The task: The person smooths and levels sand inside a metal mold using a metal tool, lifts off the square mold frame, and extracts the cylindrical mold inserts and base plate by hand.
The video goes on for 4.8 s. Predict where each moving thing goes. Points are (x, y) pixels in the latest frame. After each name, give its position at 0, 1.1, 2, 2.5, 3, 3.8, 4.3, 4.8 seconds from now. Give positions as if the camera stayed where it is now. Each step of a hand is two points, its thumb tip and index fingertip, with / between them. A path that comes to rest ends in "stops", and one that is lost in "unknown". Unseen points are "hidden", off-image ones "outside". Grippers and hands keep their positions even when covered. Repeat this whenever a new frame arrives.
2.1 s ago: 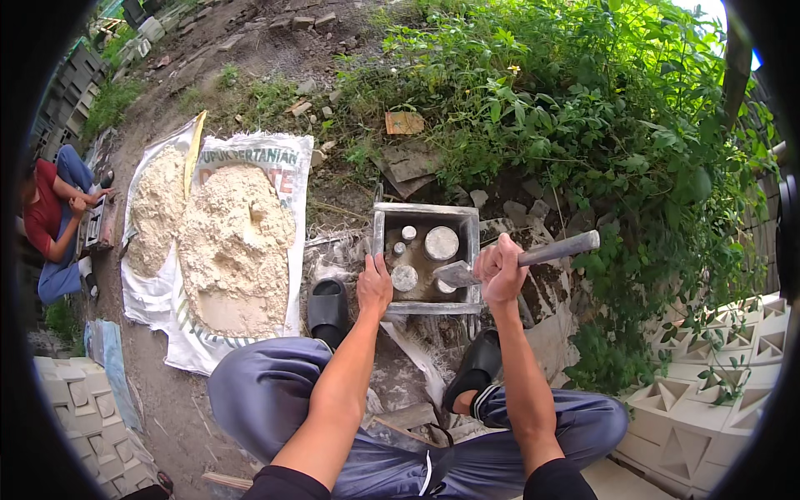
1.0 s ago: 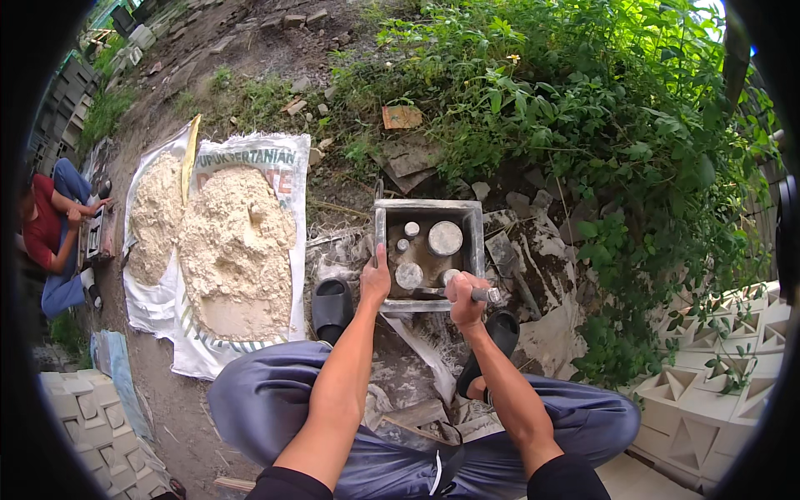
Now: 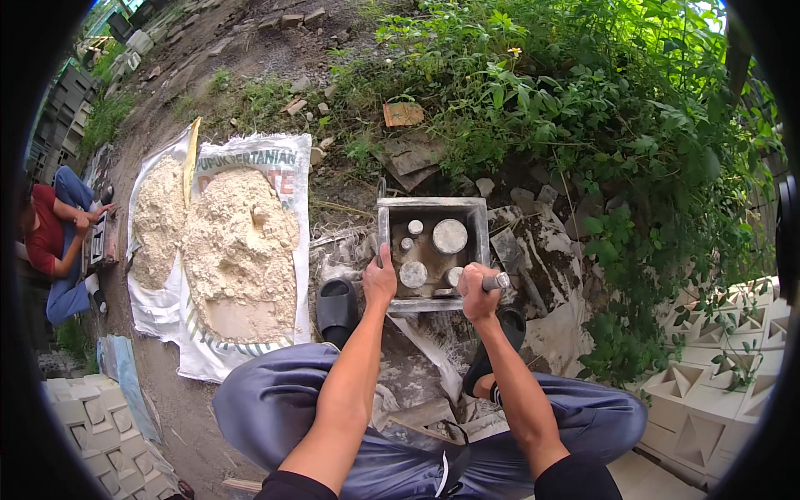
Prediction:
metal tamping tool with flat blade: (472, 286) (470, 283) (464, 256) (465, 266) (470, 278) (461, 293) (459, 290) (449, 296)
right hand: (469, 267)/(472, 290) (468, 263)/(469, 289) (480, 235)/(467, 257) (480, 241)/(460, 261) (480, 250)/(471, 272) (462, 268)/(464, 292) (457, 271)/(459, 292) (442, 281)/(443, 303)

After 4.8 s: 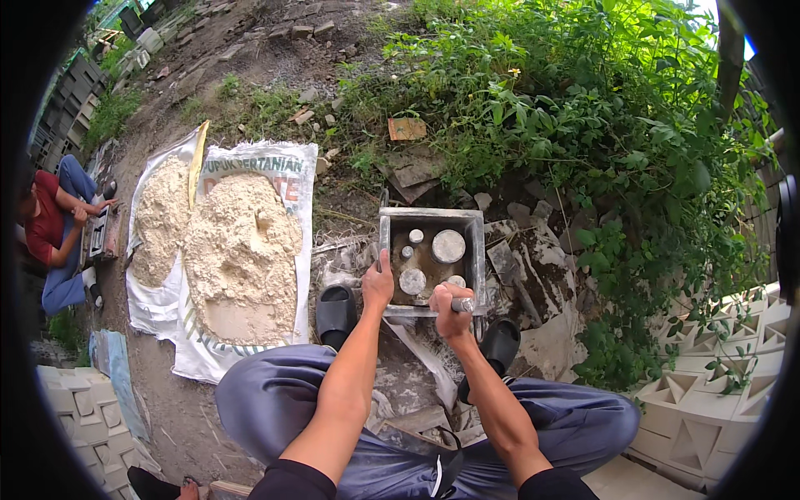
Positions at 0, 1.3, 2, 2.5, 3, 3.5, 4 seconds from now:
metal tamping tool with flat blade: (448, 301) (462, 297) (473, 290) (478, 281) (536, 258) (495, 282) (432, 267)
left hand: (385, 251)/(384, 261) (386, 251)/(384, 259) (386, 251)/(384, 259) (385, 258)/(367, 257) (420, 247)/(424, 229) (480, 324)/(466, 306) (440, 277)/(437, 278)
right hand: (442, 286)/(442, 307) (462, 278)/(464, 299) (475, 267)/(473, 291) (476, 257)/(479, 277) (543, 207)/(543, 238) (500, 228)/(510, 260) (446, 338)/(450, 326)

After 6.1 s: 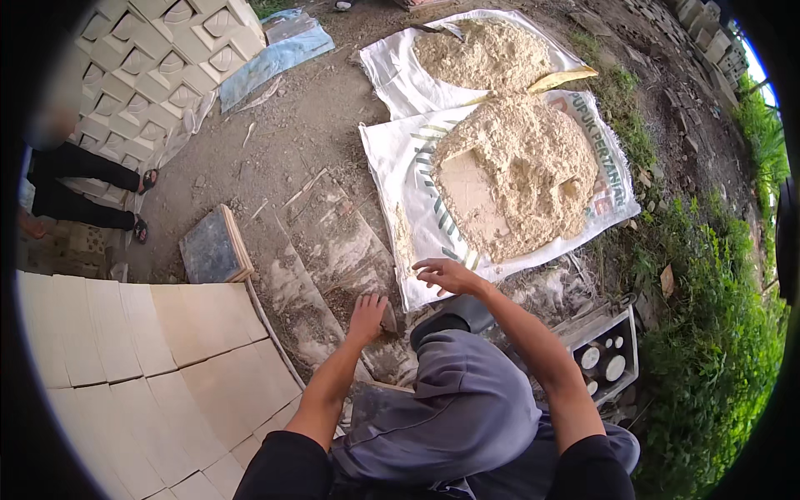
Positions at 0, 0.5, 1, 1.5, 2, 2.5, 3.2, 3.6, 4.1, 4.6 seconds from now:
flat broken stone piece: (381, 316) (459, 229) (620, 315) (645, 391) (576, 400) (568, 407) (587, 413) stops
left hand: (380, 326)/(384, 296) (460, 238)/(463, 216) (610, 308)/(619, 295) (627, 349)/(632, 338) (570, 369)/(562, 364) (601, 341)/(594, 346) (591, 303)/(586, 319) (597, 305)/(590, 320) (600, 309)/(584, 314) (604, 323)/(587, 320)
right hand: (422, 275)/(415, 267) (475, 245)/(474, 236) (611, 331)/(607, 322) (636, 398)/(634, 388) (567, 401)/(568, 405) (572, 414)/(568, 414) (583, 381)/(580, 379) (589, 379)/(586, 382) (590, 386)/(575, 388) (584, 391)/(574, 390)

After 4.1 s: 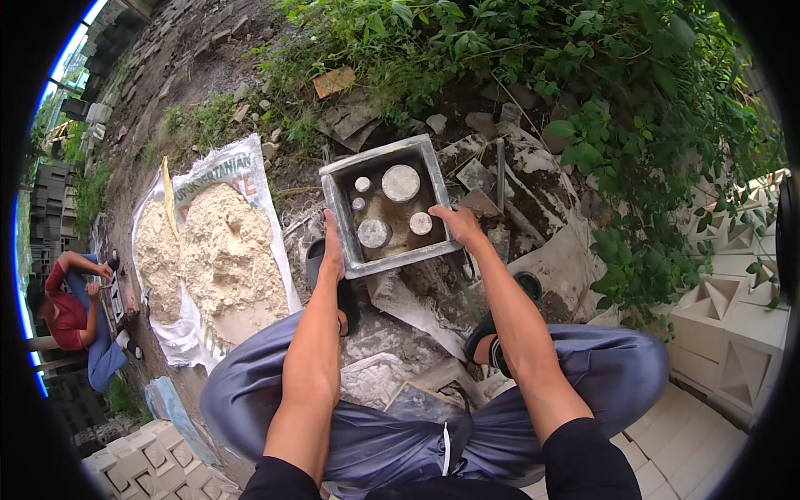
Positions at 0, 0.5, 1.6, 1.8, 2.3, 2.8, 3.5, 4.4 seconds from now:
left hand: (328, 211)/(351, 214) (342, 207)/(358, 210) (328, 212)/(348, 211) (327, 212)/(347, 212) (329, 215)/(329, 216) (340, 208)/(338, 218) (328, 226)/(333, 233) (385, 284)/(367, 272)
right hand: (434, 211)/(449, 215) (445, 213)/(454, 215) (441, 229)/(443, 222) (438, 231)/(439, 225) (453, 226)/(461, 228) (462, 253)/(467, 252) (452, 256)/(465, 246) (464, 243)/(453, 246)

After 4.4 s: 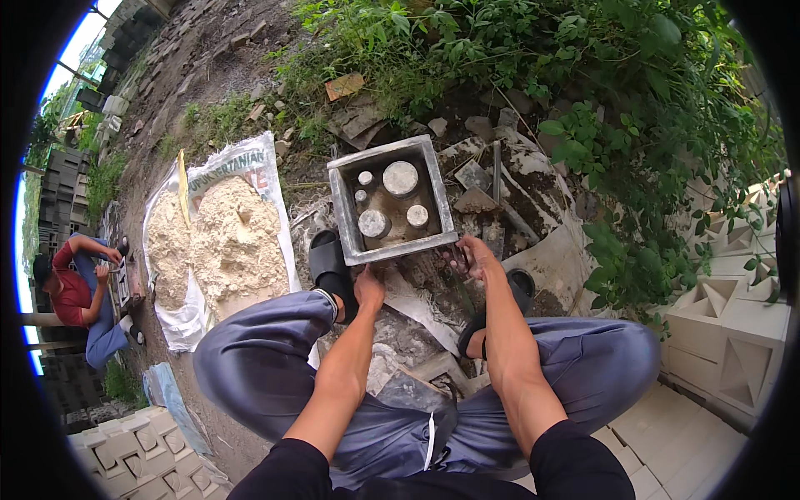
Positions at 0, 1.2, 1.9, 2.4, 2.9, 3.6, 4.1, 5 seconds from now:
square metal mold with cylindrical inserts: (391, 200) (399, 191) (401, 190) (390, 201) (393, 198) (398, 196) (387, 195) (409, 198)
flat broken stone piece: (475, 201) (475, 201) (475, 201) (475, 201) (475, 201) (458, 270) (398, 280) (394, 278)
left hand: (383, 278)/(367, 265) (366, 272)/(350, 263) (351, 276)/(349, 266) (325, 243)/(348, 243) (337, 232)/(359, 239) (370, 258)/(369, 253) (359, 256)/(359, 253) (370, 250)/(378, 254)
right hand: (459, 239)/(450, 242) (471, 211)/(458, 224) (476, 209)/(461, 223) (459, 232)/(450, 243) (476, 219)/(465, 230) (461, 263)/(456, 257) (412, 284)/(417, 279) (405, 276)/(403, 267)

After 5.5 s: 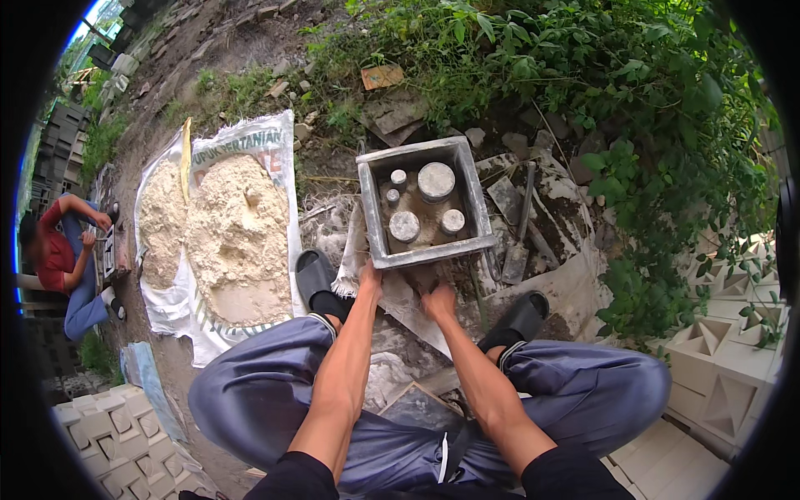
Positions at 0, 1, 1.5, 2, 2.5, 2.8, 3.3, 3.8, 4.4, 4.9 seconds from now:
square metal mold with cylindrical inserts: (425, 203) (408, 200) (424, 203) (417, 200) (425, 200) (416, 202) (419, 202) (418, 204) (424, 215) (424, 213)
left hand: (374, 253)/(380, 263) (361, 249)/(360, 247) (369, 255)/(374, 253) (370, 210)/(366, 232) (384, 216)/(367, 230) (380, 218)/(373, 233) (378, 219)/(375, 223) (364, 219)/(370, 223) (372, 220)/(373, 231) (366, 218)/(366, 228)
right hand: (424, 292)/(436, 288) (413, 297)/(428, 277) (422, 282)/(430, 263) (429, 288)/(440, 277) (477, 207)/(485, 222) (465, 198)/(473, 212) (463, 203)/(464, 206) (469, 211)/(465, 218) (470, 223)/(478, 225) (472, 207)/(479, 211)

